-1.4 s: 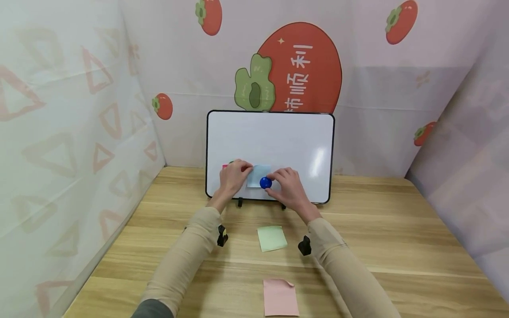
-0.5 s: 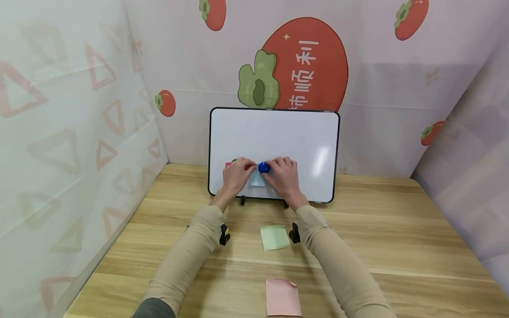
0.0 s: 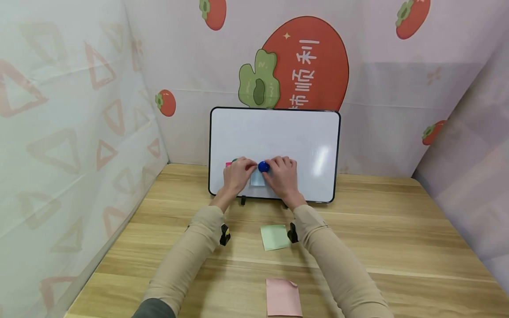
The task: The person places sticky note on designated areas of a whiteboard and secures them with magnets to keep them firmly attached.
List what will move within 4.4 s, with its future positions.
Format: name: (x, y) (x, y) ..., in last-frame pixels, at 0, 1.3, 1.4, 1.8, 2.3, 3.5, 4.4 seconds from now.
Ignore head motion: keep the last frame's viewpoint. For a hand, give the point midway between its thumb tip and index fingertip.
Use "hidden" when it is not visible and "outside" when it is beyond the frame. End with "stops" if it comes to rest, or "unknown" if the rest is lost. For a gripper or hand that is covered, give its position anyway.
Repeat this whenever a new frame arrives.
left hand: (257, 166) (255, 166) (255, 166) (255, 168) (258, 177) (262, 204) (266, 226)
right hand: (264, 167) (270, 172) (271, 172) (275, 175) (277, 180) (290, 202) (311, 226)

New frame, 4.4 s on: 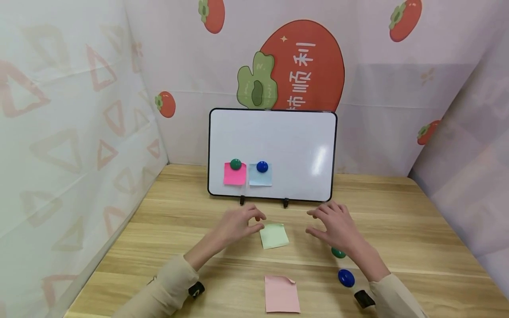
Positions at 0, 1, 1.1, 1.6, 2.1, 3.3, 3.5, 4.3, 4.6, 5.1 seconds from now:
pale pink sticky note: (282, 294) (282, 294) (282, 294) (282, 294) (282, 294) (274, 297) (278, 293) (278, 290) (277, 290) (279, 273)
left hand: (264, 225) (269, 255) (270, 257) (271, 270) (272, 278) (269, 280) (269, 279) (271, 274) (273, 272) (275, 259)
right hand: (309, 224) (326, 254) (327, 256) (332, 269) (336, 278) (346, 284) stops

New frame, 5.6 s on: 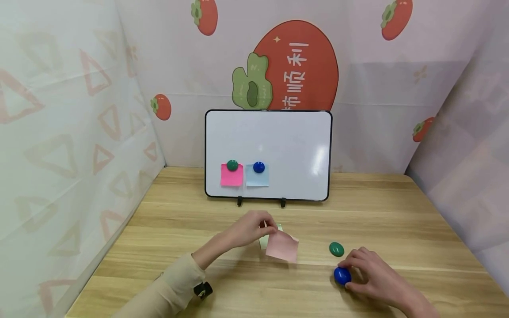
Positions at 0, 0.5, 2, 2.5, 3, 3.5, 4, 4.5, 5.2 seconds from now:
pale pink sticky note: (282, 246) (286, 220) (285, 180) (284, 176) stops
blue round magnet: (342, 276) (341, 275) (342, 276) (342, 274) (341, 272) (337, 261) (326, 239) (313, 221) (301, 200)
left hand: (276, 233) (280, 210) (279, 170) stops
right hand: (341, 280) (341, 280) (342, 279) (341, 278) (341, 276) (338, 264) (327, 243) (315, 225) (304, 203)

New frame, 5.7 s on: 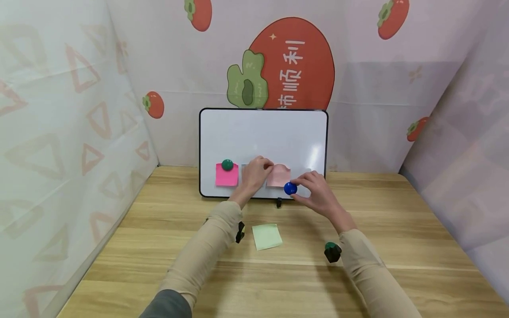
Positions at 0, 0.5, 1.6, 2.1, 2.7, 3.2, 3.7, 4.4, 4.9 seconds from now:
blue round magnet: (290, 188) (285, 182) (281, 169) stops
left hand: (274, 166) (274, 167) (275, 167) (274, 166) (274, 166) (274, 166) (272, 170) (270, 182) (267, 195)
right hand: (292, 191) (287, 184) (282, 170) (281, 169) (282, 168) (285, 170) (290, 177) (295, 186) (303, 196)

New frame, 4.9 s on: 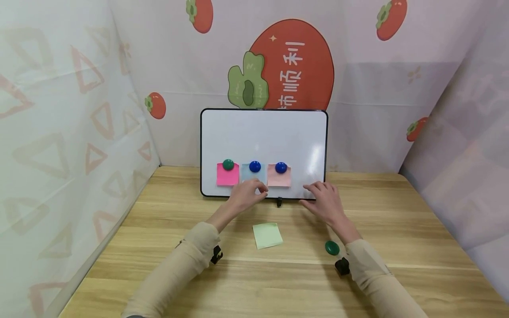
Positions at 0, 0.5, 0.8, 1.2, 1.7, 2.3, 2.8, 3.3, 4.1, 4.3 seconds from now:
left hand: (267, 194) (263, 205) (261, 209) (260, 215) (259, 222) (257, 229) stops
right hand: (303, 195) (306, 203) (309, 208) (315, 217) (320, 230) (327, 240) (328, 245) (331, 250) stops

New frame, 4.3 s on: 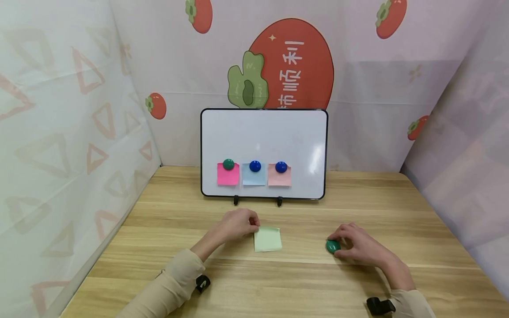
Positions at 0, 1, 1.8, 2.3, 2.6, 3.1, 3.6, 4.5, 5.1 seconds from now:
light green sticky note: (268, 239) (282, 219) (297, 198) (303, 190) (304, 184) (306, 177) stops
green round magnet: (332, 246) (333, 246) (333, 247) (334, 246) (334, 246) (334, 246) (333, 246) (327, 222) (317, 196)
left hand: (258, 231) (277, 208) (291, 189) (297, 181) (299, 175) (301, 168) stops
right hand: (332, 248) (333, 249) (332, 249) (333, 249) (333, 249) (333, 249) (332, 249) (327, 224) (318, 199)

